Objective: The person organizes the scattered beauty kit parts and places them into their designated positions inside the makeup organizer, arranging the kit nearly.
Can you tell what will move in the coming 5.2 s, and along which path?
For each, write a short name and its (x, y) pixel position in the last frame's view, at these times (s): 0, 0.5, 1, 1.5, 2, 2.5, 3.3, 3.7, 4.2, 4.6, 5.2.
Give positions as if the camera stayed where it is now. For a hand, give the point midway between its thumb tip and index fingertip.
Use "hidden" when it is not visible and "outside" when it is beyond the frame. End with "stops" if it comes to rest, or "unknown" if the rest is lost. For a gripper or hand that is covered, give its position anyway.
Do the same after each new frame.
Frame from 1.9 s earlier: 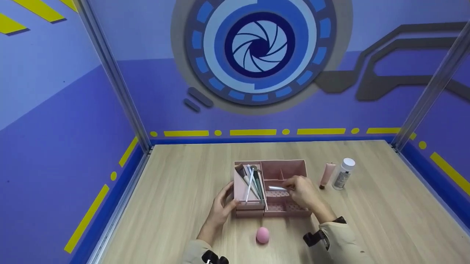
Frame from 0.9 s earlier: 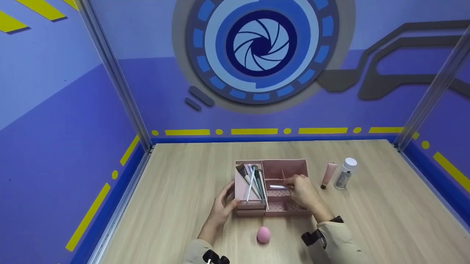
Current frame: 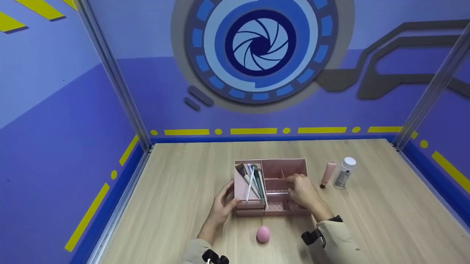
right hand: (290, 187) (289, 187) (291, 192) (289, 197) (288, 201) (285, 205) (280, 212) (278, 214) (273, 218) (270, 222) (267, 226)

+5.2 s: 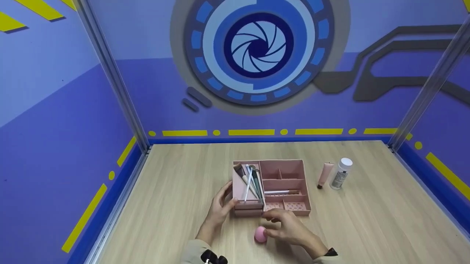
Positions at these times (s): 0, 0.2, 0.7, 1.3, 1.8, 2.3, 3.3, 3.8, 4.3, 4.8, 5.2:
pink egg-shaped makeup sponge: (261, 235) (260, 235) (259, 235) (259, 236) (259, 236) (263, 231) (273, 217) (274, 213) (274, 207) (274, 204) (275, 203)
right hand: (265, 226) (264, 227) (262, 230) (261, 236) (262, 236) (265, 231) (275, 217) (276, 212) (277, 207) (277, 204) (277, 203)

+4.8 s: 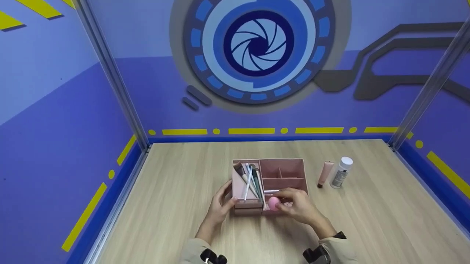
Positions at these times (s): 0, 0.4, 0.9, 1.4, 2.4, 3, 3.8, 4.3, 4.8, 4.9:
right hand: (277, 203) (277, 202) (278, 202) (279, 202) (280, 204) (281, 205) (283, 203) (295, 193) (310, 180) (313, 179)

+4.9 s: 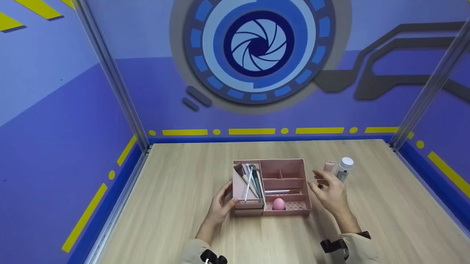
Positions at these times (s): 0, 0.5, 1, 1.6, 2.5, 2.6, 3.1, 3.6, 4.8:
pink cosmetic tube with dark cap: (328, 168) (328, 168) (328, 168) (328, 168) (324, 175) (324, 175) (323, 173) (320, 167) (295, 164)
right hand: (314, 179) (330, 171) (334, 164) (332, 163) (329, 170) (329, 171) (330, 169) (328, 163) (302, 161)

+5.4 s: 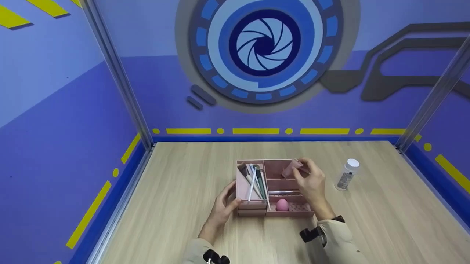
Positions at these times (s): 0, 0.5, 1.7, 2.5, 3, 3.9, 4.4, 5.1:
right hand: (298, 167) (294, 170) (285, 169) (288, 171) (297, 171) (317, 168) (331, 165) (348, 163)

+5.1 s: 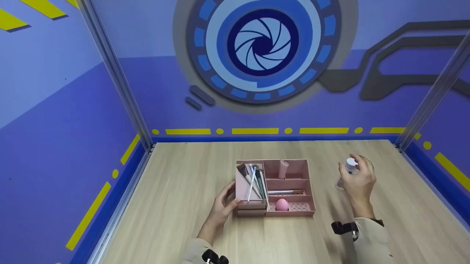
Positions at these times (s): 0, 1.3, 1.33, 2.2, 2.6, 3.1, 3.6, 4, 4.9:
clear bottle with white cap: (347, 174) (346, 173) (346, 173) (342, 175) (338, 174) (335, 168) (329, 166) (325, 164) (319, 164)
right hand: (348, 162) (351, 166) (351, 166) (346, 171) (343, 168) (340, 164) (334, 162) (331, 160) (324, 160)

